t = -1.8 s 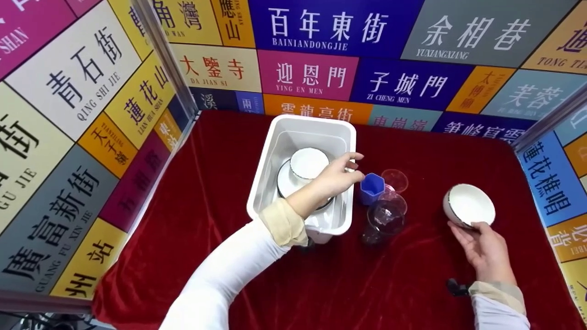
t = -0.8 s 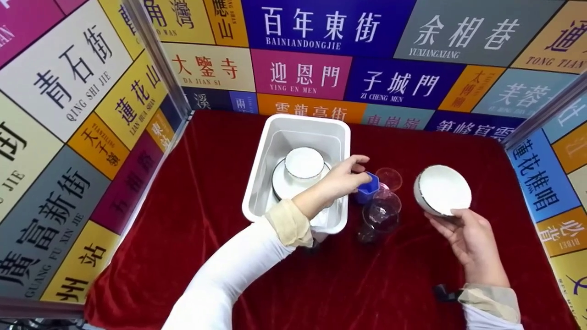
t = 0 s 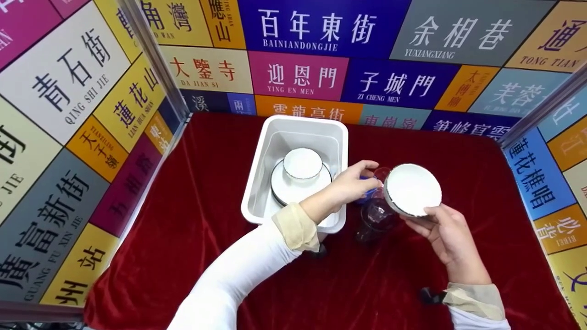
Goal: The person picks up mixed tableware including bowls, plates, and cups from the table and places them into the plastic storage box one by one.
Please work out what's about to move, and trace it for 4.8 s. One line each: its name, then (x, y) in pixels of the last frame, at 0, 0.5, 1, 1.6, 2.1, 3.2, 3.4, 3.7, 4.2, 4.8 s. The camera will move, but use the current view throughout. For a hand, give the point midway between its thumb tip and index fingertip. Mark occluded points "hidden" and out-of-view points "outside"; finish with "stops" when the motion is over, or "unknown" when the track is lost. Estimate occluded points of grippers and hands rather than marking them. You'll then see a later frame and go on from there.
white bowl with dark rim: (412, 192) (400, 193) (396, 195) (394, 196) (390, 196) (375, 183) (371, 182) (369, 181) (358, 176) (341, 165)
left hand: (386, 170) (388, 173) (387, 176) (383, 178) (378, 177) (363, 166) (360, 166) (358, 165) (348, 161) (331, 154)
right hand: (426, 199) (415, 200) (412, 203) (411, 203) (406, 202) (379, 208) (367, 211) (353, 213) (342, 213) (339, 214)

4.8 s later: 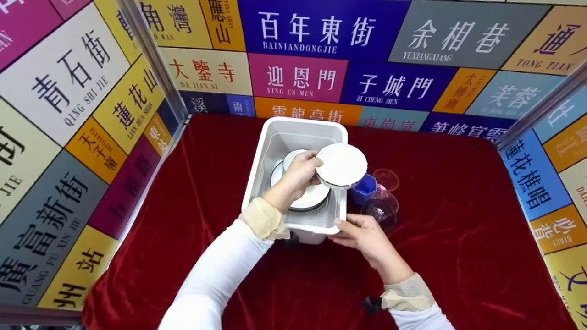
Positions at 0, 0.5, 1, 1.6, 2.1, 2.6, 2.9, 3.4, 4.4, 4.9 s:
white bowl with dark rim: (341, 166) (325, 153) (320, 146) (313, 149) (309, 152) (307, 155) (305, 157) stops
left hand: (331, 156) (317, 146) (312, 140) (306, 144) (301, 146) (299, 148) (300, 150) (300, 152) (297, 155) (295, 155)

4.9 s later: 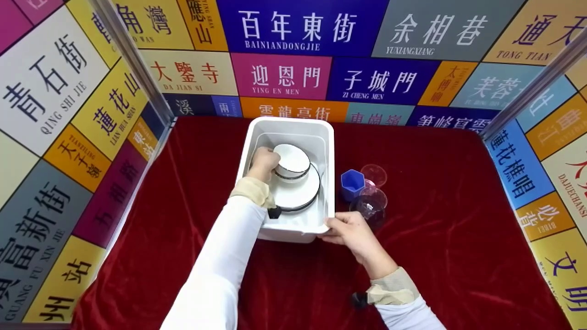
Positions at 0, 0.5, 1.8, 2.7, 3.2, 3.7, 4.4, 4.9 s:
left hand: (282, 154) (281, 155) (284, 146) (287, 139) (293, 133) (297, 130) (302, 130) (322, 134)
right hand: (328, 217) (328, 217) (330, 216) (333, 211) (347, 206) (362, 205) (379, 207) (379, 202)

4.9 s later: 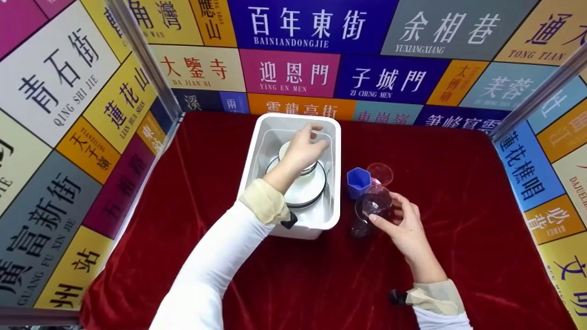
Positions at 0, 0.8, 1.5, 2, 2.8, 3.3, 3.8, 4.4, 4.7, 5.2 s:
left hand: (330, 131) (345, 144) (340, 150) (341, 157) (353, 171) (362, 183) (367, 192) (373, 200) stops

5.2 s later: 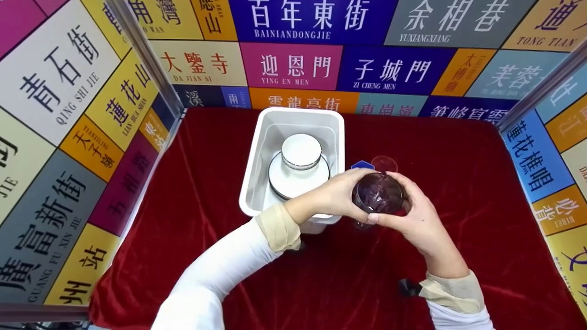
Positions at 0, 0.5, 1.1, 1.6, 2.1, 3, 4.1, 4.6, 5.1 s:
smoky gray transparent tumbler: (377, 198) (377, 196) (376, 190) (370, 176) (355, 164) (329, 151) (321, 172) (321, 180) (320, 184)
left hand: (381, 194) (381, 193) (382, 185) (377, 169) (361, 156) (335, 142) (325, 164) (325, 173) (323, 179)
right hand: (382, 191) (386, 187) (386, 187) (383, 190) (372, 197) (352, 202) (342, 202) stops

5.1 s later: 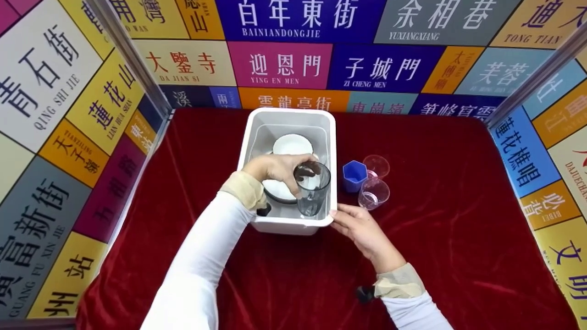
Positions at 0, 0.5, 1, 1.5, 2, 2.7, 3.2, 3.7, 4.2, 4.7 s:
smoky gray transparent tumbler: (312, 186) (310, 193) (310, 197) stops
left hand: (315, 180) (314, 188) (313, 194) (311, 197) (309, 188) (315, 173) (318, 161) (319, 145) (322, 147) (324, 155)
right hand: (334, 205) (334, 206) (334, 206) (335, 205) (335, 205) (336, 206) (338, 206) (343, 202) (362, 196) (380, 192)

